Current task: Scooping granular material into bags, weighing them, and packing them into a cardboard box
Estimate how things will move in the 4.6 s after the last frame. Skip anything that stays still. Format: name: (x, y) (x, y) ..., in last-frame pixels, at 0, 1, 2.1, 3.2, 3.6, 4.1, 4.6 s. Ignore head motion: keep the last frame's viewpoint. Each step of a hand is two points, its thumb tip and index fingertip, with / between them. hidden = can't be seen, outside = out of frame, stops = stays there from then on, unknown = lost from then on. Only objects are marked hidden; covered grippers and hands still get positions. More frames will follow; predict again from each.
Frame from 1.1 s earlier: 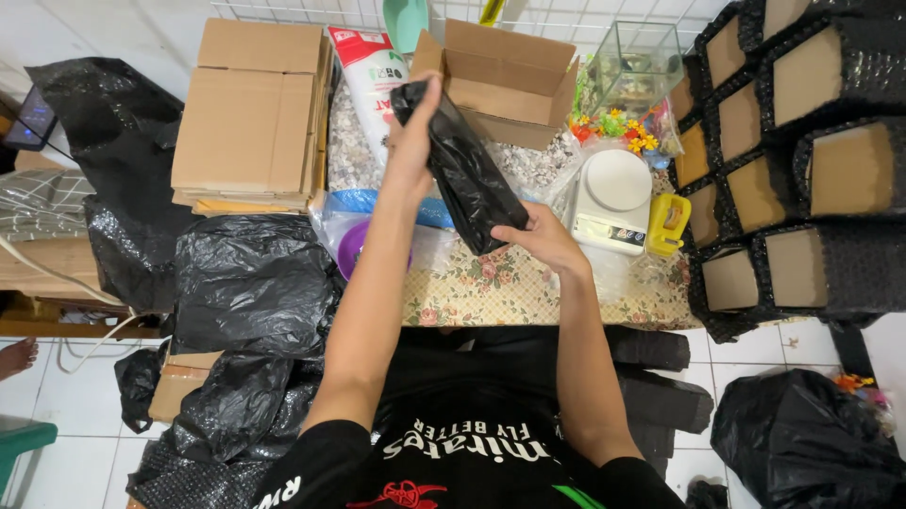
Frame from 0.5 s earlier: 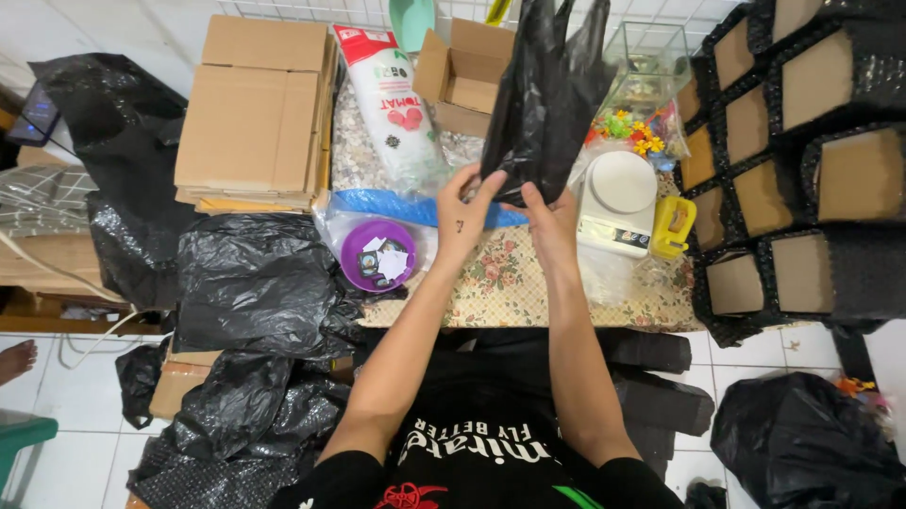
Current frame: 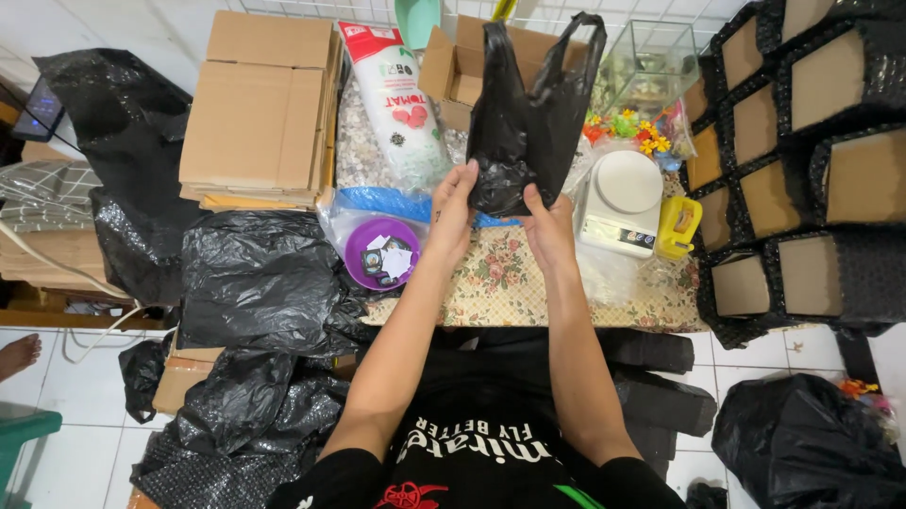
black plastic bag: (524, 139) (525, 154) (525, 196) (520, 199) (517, 193) (508, 195) (505, 196)
left hand: (476, 162)/(479, 165) (494, 180)/(495, 177) (509, 219)/(478, 158) (517, 231)/(525, 195) (516, 213)/(510, 196) (497, 181)/(483, 161) (486, 189)/(500, 160)
right hand: (528, 177)/(518, 176) (502, 191)/(508, 177) (535, 201)/(536, 171) (530, 195)/(534, 192) (518, 205)/(527, 168) (510, 183)/(522, 160) (514, 188)/(518, 164)

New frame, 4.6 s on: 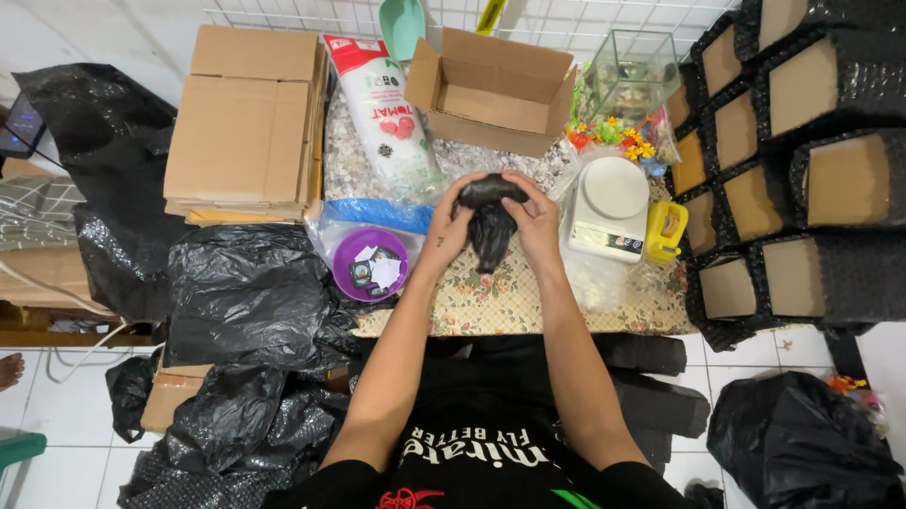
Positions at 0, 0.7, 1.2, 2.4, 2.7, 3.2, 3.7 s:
black plastic bag: (491, 206) (490, 194) (490, 196) (485, 202) (490, 202) (561, 181) (620, 188)
open cardboard box: (493, 93) (493, 93) (493, 93) (493, 93) (493, 93) (502, 96) (515, 115)
left hand: (472, 200)/(485, 172) (473, 190)/(464, 159) (466, 190)/(465, 177) (489, 203)/(467, 176) (496, 200)/(471, 168) (478, 136)/(501, 109) (487, 166)/(523, 149)
right hand: (501, 198)/(504, 174) (505, 195)/(521, 162) (505, 198)/(521, 178) (488, 209)/(497, 177) (493, 207)/(495, 181) (571, 189)/(571, 182) (629, 200)/(627, 194)

